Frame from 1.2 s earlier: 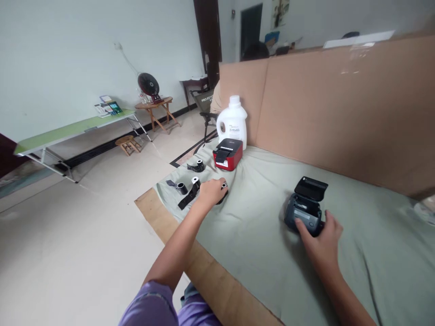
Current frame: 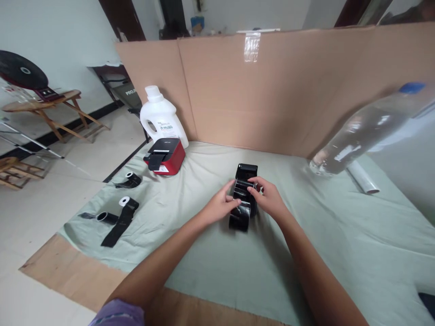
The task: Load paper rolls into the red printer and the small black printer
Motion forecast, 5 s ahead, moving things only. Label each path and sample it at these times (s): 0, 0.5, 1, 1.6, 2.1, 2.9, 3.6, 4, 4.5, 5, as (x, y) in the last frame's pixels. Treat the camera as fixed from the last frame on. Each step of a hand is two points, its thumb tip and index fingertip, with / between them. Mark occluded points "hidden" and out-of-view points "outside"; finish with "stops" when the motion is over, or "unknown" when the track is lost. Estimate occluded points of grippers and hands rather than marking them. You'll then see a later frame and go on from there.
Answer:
small black printer: (245, 195) (245, 195) (245, 195) (246, 198) (243, 199) (242, 198) (242, 199) (250, 196) (326, 193) (341, 197)
left hand: (242, 200)/(235, 181) (250, 215)/(249, 199) (252, 213)/(252, 205) (249, 216)/(250, 218) (247, 221)/(249, 225) (229, 199)/(239, 191) (230, 208)/(235, 184) (242, 211)/(245, 175) (315, 210)/(312, 170) (334, 211)/(325, 178)
right hand: (249, 188)/(246, 183) (253, 187)/(248, 182) (253, 187)/(250, 185) (252, 180)/(252, 172) (249, 191)/(249, 182) unknown

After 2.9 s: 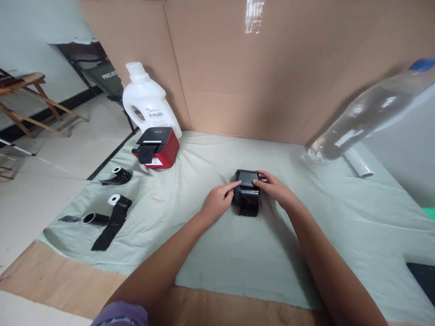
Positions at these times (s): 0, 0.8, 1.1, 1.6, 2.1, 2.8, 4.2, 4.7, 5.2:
small black printer: (247, 188) (246, 190) (254, 186) (330, 179) (341, 182) (343, 184) (331, 181) hidden hidden
left hand: (231, 190)/(241, 182) (232, 200)/(237, 174) (245, 201)/(247, 165) (317, 196)/(315, 156) (334, 195)/(325, 164) (267, 224)/(273, 211) (207, 212)/(214, 214) (207, 215)/(214, 217) (199, 209)/(206, 211)

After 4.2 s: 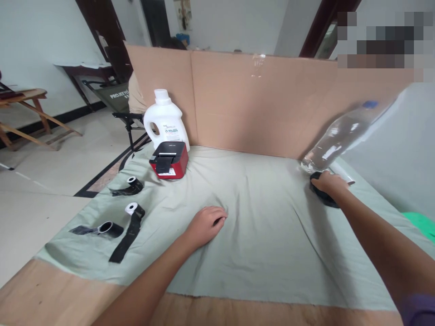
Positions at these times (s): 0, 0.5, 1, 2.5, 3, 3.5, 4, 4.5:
small black printer: (324, 188) hidden hidden (334, 189) stops
red printer with black lid: (170, 160) (170, 160) (170, 160) (178, 154) (255, 183) (261, 190) stops
left hand: (223, 218)/(229, 220) (223, 221)/(229, 223) (218, 214)/(223, 216) (166, 153)/(169, 151) (245, 188)/(239, 172) (252, 196)/(242, 178) (255, 199)/(246, 180) (253, 203)/(243, 182)

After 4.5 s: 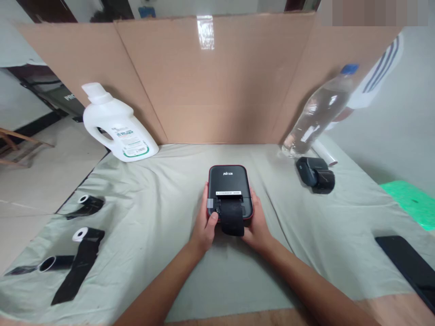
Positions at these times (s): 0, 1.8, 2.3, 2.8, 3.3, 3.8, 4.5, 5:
black paper roll with white core: hidden hidden hidden (227, 195) (228, 189) (208, 186) (117, 188) (123, 189)
left hand: (215, 210)/(206, 185) (207, 198)/(207, 183) unknown
right hand: (230, 221)/(250, 187) (229, 219)/(251, 186) (231, 218)/(250, 186) (230, 219)/(243, 189) stops

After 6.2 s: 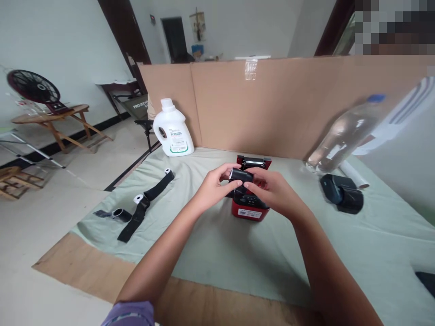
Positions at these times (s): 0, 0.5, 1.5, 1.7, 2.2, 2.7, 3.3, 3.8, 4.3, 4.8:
black paper roll with white core: (141, 200) (141, 200) (149, 192) (176, 188) (246, 182) (253, 185) (251, 186) (251, 194) hidden hidden
black paper roll with white core: (240, 177) (144, 161) (144, 176) stops
left hand: (241, 181)/(241, 167) (149, 160)/(148, 152) (144, 196)/(151, 188) (167, 193)/(175, 183) (239, 186)/(246, 175) (258, 210)/(253, 186) (252, 203)/(255, 194) (253, 212)/(260, 211) (230, 188)/(232, 185) (166, 175)/(169, 170)
right hand: (247, 183)/(241, 175) (201, 238)/(196, 234) (205, 230)/(198, 224) (223, 202)/(217, 198) (254, 180)/(245, 173) (254, 183)/(248, 181) (250, 184)/(247, 185) (267, 167)/(264, 167) (266, 189)/(266, 179) (267, 190)/(265, 181)

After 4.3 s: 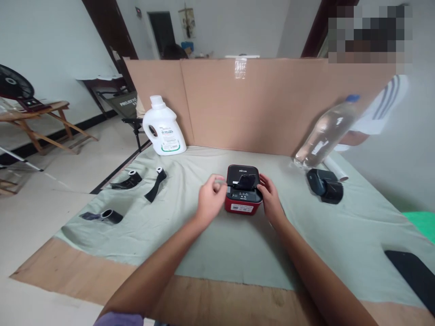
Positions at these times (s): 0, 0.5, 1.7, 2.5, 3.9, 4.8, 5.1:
red printer with black lid: (243, 189) (243, 187) (243, 185) (243, 186) (240, 188) (160, 157) (161, 158)
black paper roll with white core: (161, 173) (158, 173) (147, 187) stops
left hand: (222, 183)/(224, 180) (158, 173)/(161, 168) (229, 184)/(230, 175) (230, 180)/(230, 175) (233, 192)/(225, 169) (154, 156)/(160, 148) unknown
right hand: (257, 183)/(258, 174) (258, 184)/(256, 176) (257, 187)/(256, 177) (258, 184)/(256, 177) (240, 210)/(245, 185) (159, 169)/(164, 152) (177, 171)/(177, 160)

